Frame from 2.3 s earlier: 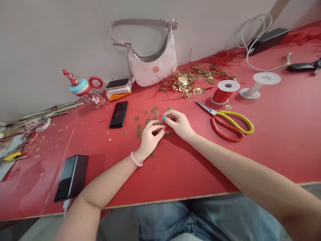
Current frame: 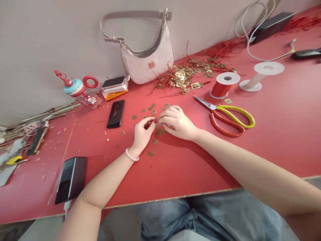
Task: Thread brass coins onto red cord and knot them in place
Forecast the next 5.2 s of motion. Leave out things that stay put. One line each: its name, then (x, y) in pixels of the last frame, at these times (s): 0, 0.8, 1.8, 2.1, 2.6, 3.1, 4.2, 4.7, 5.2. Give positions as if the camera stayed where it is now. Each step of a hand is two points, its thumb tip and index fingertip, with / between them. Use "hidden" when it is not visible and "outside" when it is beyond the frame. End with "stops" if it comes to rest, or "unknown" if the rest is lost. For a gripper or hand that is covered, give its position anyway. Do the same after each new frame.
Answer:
red cord with brass coins: (155, 123) (157, 123) (158, 123) (158, 123) (159, 122) (162, 124) (155, 122) stops
left hand: (156, 122)/(156, 119) (158, 124)/(157, 121) (158, 124)/(158, 120) (158, 124)/(159, 121) (158, 124)/(159, 122) (161, 127)/(163, 126) (154, 120)/(155, 118) stops
right hand: (165, 123)/(159, 125) (163, 120)/(160, 122) (165, 122)/(162, 121) (166, 123)/(163, 122) (165, 122)/(161, 120) (165, 116)/(164, 116) (161, 124)/(158, 124) (160, 138)/(157, 137) (160, 127)/(161, 129)

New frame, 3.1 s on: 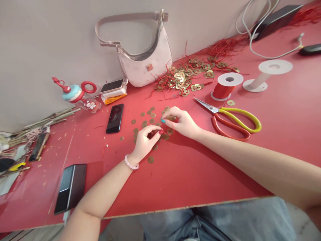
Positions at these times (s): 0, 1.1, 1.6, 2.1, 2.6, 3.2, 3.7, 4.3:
red cord with brass coins: (161, 129) (154, 127) (153, 128) (154, 128) (156, 129) (158, 129) (159, 129) (166, 136)
left hand: (161, 133)/(162, 131) (153, 125)/(154, 123) (152, 125)/(153, 123) (153, 126)/(154, 124) (155, 129)/(158, 127) (157, 130)/(160, 128) (158, 130)/(161, 128) (166, 138)/(168, 137)
right hand: (164, 121)/(163, 121) (160, 130)/(156, 130) (158, 146)/(156, 144) (159, 133)/(160, 135) (158, 132)/(163, 136) (160, 129)/(163, 128) (161, 126)/(162, 128) (167, 113)/(170, 116)

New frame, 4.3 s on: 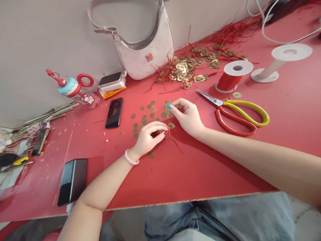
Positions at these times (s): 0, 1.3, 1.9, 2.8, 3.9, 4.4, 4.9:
red cord with brass coins: (167, 131) (157, 122) (155, 121) (157, 121) (162, 125) (161, 124) (157, 123)
left hand: (167, 132)/(169, 132) (157, 122)/(159, 119) (153, 121)/(155, 119) (158, 123)/(160, 121) (161, 126)/(164, 125) (160, 126)/(161, 125) (156, 123)/(156, 121)
right hand: (167, 106)/(171, 110) (168, 124)/(162, 118) (170, 122)/(168, 121) (165, 118)/(159, 119) (169, 114)/(164, 116) (169, 114)/(165, 112) (165, 124)/(162, 126)

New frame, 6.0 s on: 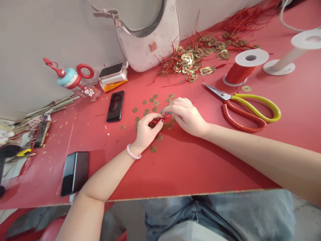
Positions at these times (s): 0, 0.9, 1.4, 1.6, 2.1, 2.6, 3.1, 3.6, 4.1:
red cord with brass coins: (164, 118) (163, 117) (163, 117) (163, 118) (161, 117) (165, 119) (160, 119) (155, 121) (155, 122)
left hand: (164, 120)/(165, 118) (163, 119)/(162, 113) (162, 118)/(163, 114) (163, 118)/(164, 115) (162, 118)/(163, 115) (165, 121)/(166, 119) (160, 117)/(162, 115) (154, 113)/(155, 109) (155, 113)/(155, 110)
right hand: (171, 110)/(163, 114) (170, 116)/(165, 117) (171, 115)/(165, 116) (170, 115)/(165, 116) (170, 115)/(165, 116) (170, 111)/(165, 114) (165, 122)/(164, 124) (166, 123)/(156, 110) (166, 123)/(160, 124)

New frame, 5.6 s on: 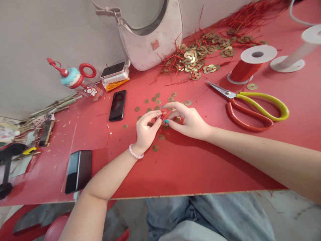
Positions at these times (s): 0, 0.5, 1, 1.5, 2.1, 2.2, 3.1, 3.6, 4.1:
red cord with brass coins: (163, 116) (163, 117) (164, 117) (164, 117) (170, 121) (169, 120) (161, 114) (161, 114) (164, 116)
left hand: (161, 117)/(164, 113) (162, 117)/(165, 114) (162, 118)/(166, 115) (164, 119)/(166, 115) (169, 124)/(172, 122) (168, 123)/(170, 121) (159, 115)/(161, 110) (160, 115)/(161, 111) (164, 118)/(166, 116)
right hand: (169, 120)/(164, 110) (169, 124)/(160, 110) (168, 122)/(161, 107) (168, 116)/(168, 116) (172, 108)/(172, 109) (172, 109)/(172, 110) (174, 119)/(165, 111) (171, 117)/(166, 117) (166, 115)/(164, 117)

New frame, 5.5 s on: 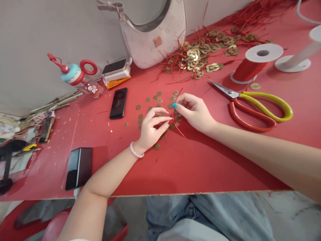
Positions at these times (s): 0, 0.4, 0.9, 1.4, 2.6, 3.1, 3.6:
red cord with brass coins: (172, 118) (172, 119) (166, 119) (163, 116) (168, 115) stops
left hand: (170, 122)/(173, 119) (170, 122)/(171, 119) (165, 118)/(166, 116) (163, 115)/(163, 113) (166, 117)/(168, 116) (166, 117)/(165, 112) (165, 116)/(166, 112)
right hand: (173, 105)/(176, 108) (173, 105)/(176, 108) (168, 124)/(172, 125) (174, 121)/(171, 125) (175, 109)/(168, 112) (173, 113)/(169, 115) (173, 114)/(169, 115)

